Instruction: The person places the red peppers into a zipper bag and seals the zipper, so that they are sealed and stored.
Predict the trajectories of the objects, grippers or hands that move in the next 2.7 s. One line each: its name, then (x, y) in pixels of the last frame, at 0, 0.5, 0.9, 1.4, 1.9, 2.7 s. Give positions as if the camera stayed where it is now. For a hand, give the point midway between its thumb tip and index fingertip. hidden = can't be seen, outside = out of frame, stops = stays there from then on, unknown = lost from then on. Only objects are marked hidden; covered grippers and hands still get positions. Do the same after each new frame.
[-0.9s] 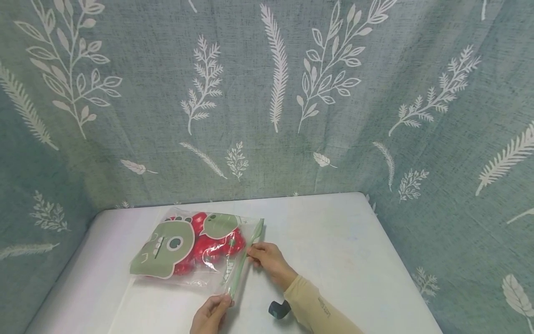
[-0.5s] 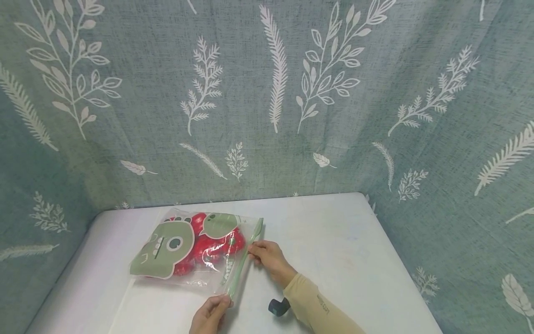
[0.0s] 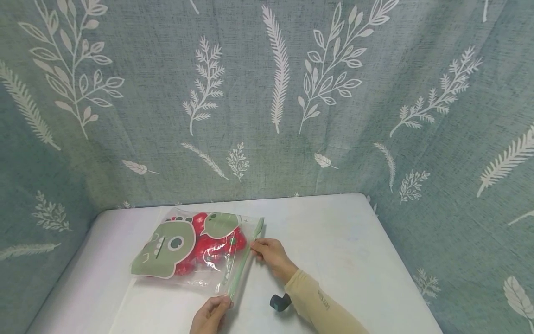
right hand: (245, 244) (247, 239) (247, 236) (250, 231) (252, 227) (255, 221)

